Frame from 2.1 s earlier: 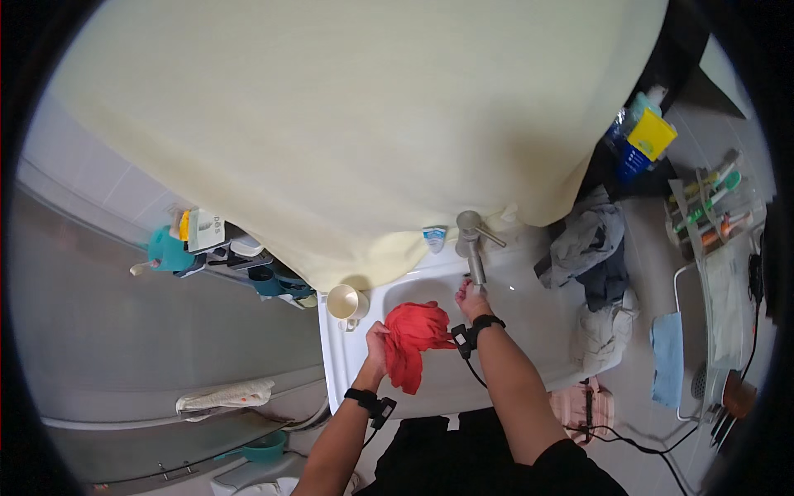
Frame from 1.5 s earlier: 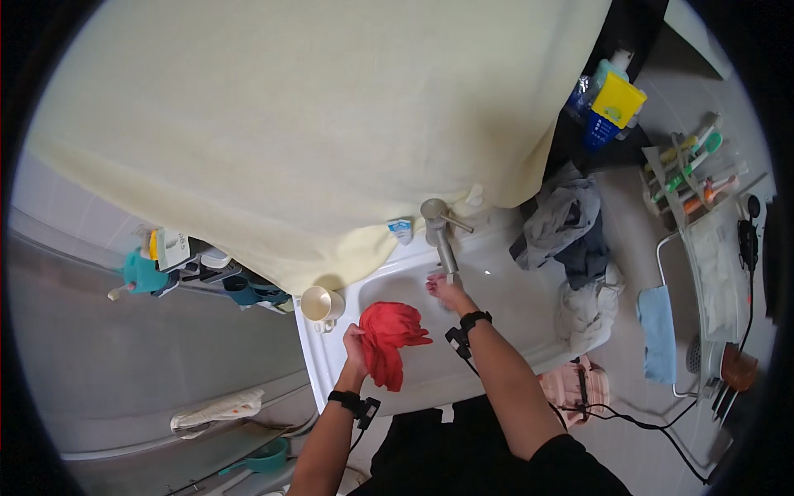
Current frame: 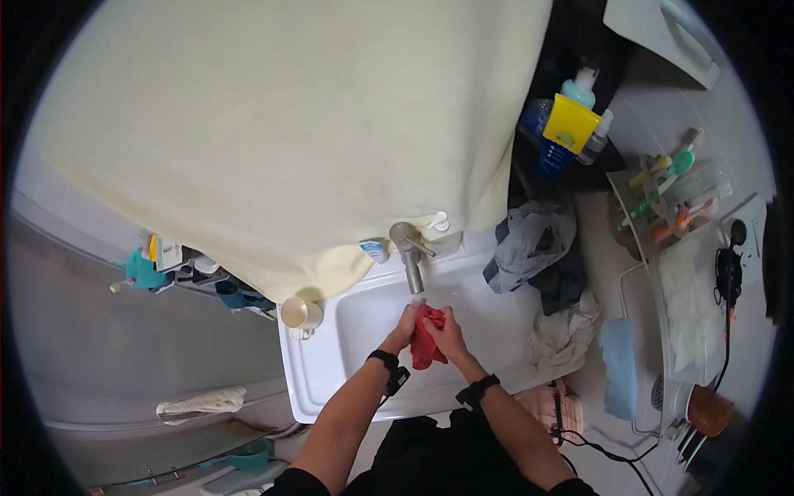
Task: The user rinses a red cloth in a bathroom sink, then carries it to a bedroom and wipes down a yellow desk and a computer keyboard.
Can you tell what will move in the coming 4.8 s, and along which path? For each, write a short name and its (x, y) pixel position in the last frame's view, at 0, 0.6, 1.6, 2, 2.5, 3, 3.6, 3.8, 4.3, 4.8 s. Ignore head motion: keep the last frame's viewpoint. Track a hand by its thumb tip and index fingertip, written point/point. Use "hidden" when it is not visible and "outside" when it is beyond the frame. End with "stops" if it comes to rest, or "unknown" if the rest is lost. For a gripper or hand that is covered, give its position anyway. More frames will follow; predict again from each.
red cloth: (426, 337) (428, 335) (425, 313) (421, 316) (376, 330) (368, 308) (378, 307) (388, 307) (375, 326) (379, 344)
left hand: (418, 299)/(429, 303) (427, 302)/(434, 301) (394, 293)/(406, 289) (395, 298)/(407, 296) (341, 303)/(356, 299) (316, 243)/(341, 260) (371, 248)/(370, 260) (378, 254)/(377, 261) (329, 253)/(372, 261) (382, 308)/(377, 319)
right hand: (424, 317)/(437, 310) (441, 337)/(448, 323) (416, 250)/(417, 244) (431, 250)/(431, 242) (415, 286)/(414, 275) (395, 260)/(361, 279) (359, 330)/(371, 287) (366, 327)/(384, 298) (378, 347)/(375, 326) (377, 352)/(372, 333)

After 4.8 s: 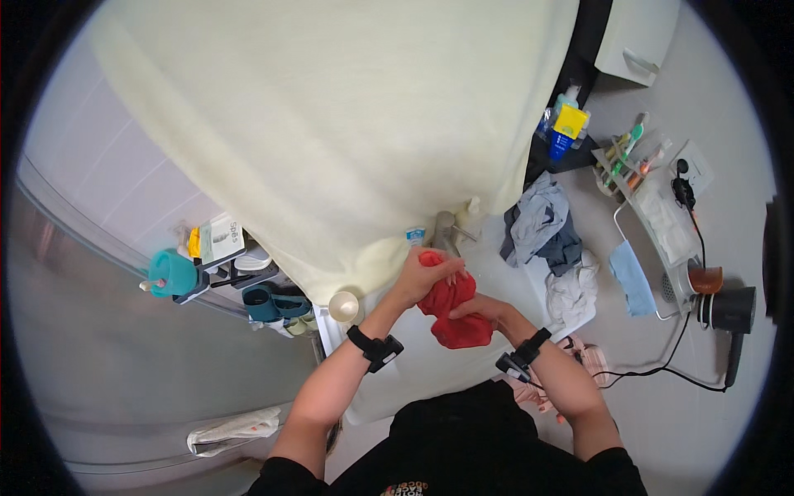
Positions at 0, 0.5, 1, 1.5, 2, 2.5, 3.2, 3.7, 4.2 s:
red cloth: (453, 301) (452, 283) (459, 285) (479, 299) (480, 306) (458, 308) (437, 286) (448, 294) (449, 309)
left hand: (459, 262)/(454, 274) (437, 245)/(441, 259) (444, 242)/(448, 262) (475, 245)/(470, 263) (472, 254)/(460, 274) (442, 262)/(430, 280) (423, 249)/(429, 269) (438, 255)/(445, 257) (427, 245)/(416, 289)
right hand: (450, 311)/(434, 302) (438, 301)/(445, 278) (467, 298)/(452, 246) (476, 241)/(423, 287) (500, 284)/(454, 333) (476, 300)/(447, 331) (430, 304)/(435, 281) (457, 316)/(451, 312) (463, 320)/(451, 332)

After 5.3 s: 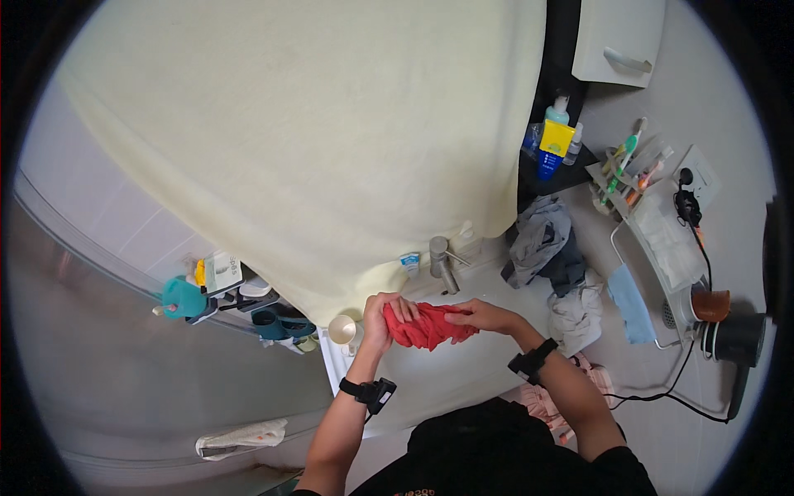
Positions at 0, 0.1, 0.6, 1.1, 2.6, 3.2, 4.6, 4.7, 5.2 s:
red cloth: (428, 326) (432, 332) (432, 337) (433, 367) (455, 333) (503, 335) (454, 359) (460, 355) (466, 349)
left hand: (393, 291)/(396, 317) (394, 305)/(395, 330) (386, 331)/(393, 359) (372, 351)/(381, 381) (272, 274)/(276, 248) (426, 337)/(447, 334) (416, 363)/(429, 351) (412, 358)/(426, 348) (383, 329)/(398, 316)
right hand: (447, 316)/(441, 321) (449, 311)/(446, 326) (451, 305)/(446, 313) (466, 348)/(461, 335) (651, 68)/(615, 69) (514, 126)/(476, 168) (485, 317)/(485, 322) (496, 308)/(492, 315) (532, 306)/(515, 299)

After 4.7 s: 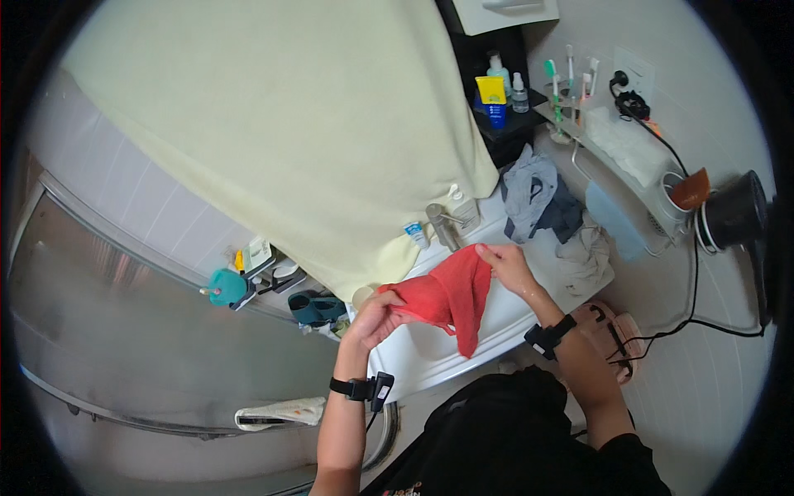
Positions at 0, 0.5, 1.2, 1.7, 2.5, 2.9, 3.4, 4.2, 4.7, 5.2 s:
red cloth: (450, 293) (452, 283) (390, 259) (349, 244) (366, 211) (364, 197) (350, 181) (359, 172) (356, 169) (379, 267)
left hand: (403, 295)/(417, 287) (380, 276)/(394, 267) (308, 204)/(309, 210) (215, 160)/(231, 165) (243, 129)/(250, 143) (219, 100)/(229, 115) (231, 103)/(230, 122) (213, 99)/(220, 114) (205, 102)/(212, 122) (275, 207)/(275, 218)
right hand: (477, 246)/(479, 256) (498, 230)/(484, 229) (452, 231)/(460, 224) (481, 171)/(479, 151) (496, 114)/(485, 96) (496, 110)/(485, 89) (468, 118)/(460, 95) (489, 84)/(479, 67) (509, 46)/(525, 20) (480, 187)/(460, 192)

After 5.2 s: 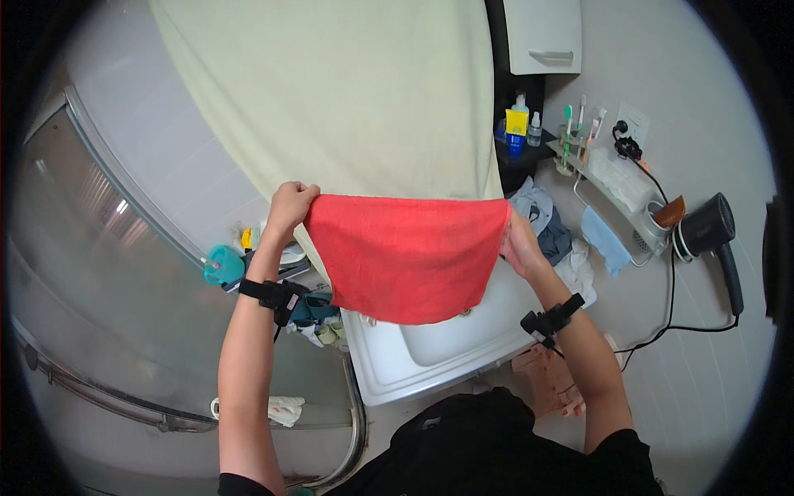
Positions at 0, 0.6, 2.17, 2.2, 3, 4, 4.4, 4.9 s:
red cloth: (407, 257) (391, 262) (474, 300) (472, 302) (454, 297) (477, 325) (484, 322) (493, 306)
left hand: (314, 185)/(309, 197) (303, 199)/(293, 201) (438, 290)/(433, 284) (438, 292)/(432, 287) (401, 300)/(399, 302) (425, 326)/(427, 329) (445, 335)/(438, 351) (458, 331)/(458, 350)
right hand: (505, 199)/(484, 202) (490, 207)/(460, 208) (499, 268)/(488, 272) (498, 271)/(487, 275) (495, 273)/(484, 272) (513, 281)/(511, 289) (498, 288)/(497, 294) (500, 271)/(500, 279)

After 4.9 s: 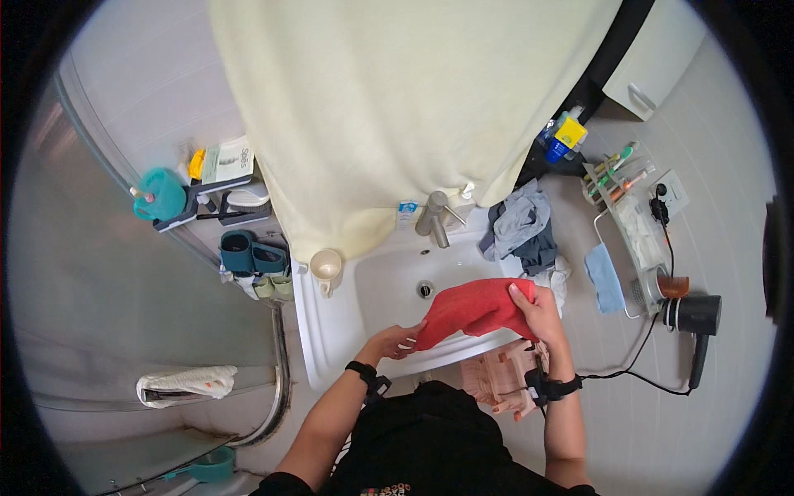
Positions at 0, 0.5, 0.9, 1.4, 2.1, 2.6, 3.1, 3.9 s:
red cloth: (478, 309) (500, 285) (485, 278) (451, 292) (453, 319) (450, 297) (427, 307) (435, 321)
left hand: (425, 321)/(419, 338) (431, 288)/(429, 290) (405, 266)/(399, 269) (374, 282)/(373, 288) (379, 303)/(377, 306) (369, 262)/(368, 268) (356, 270)/(353, 276) (366, 281)/(358, 287)
right hand: (511, 283)/(504, 289) (542, 256)/(532, 261) (535, 261)/(528, 266) (509, 274)/(495, 272) (512, 295)/(501, 299) (513, 285)/(504, 291) (479, 287)/(478, 290) (496, 289)/(495, 299)

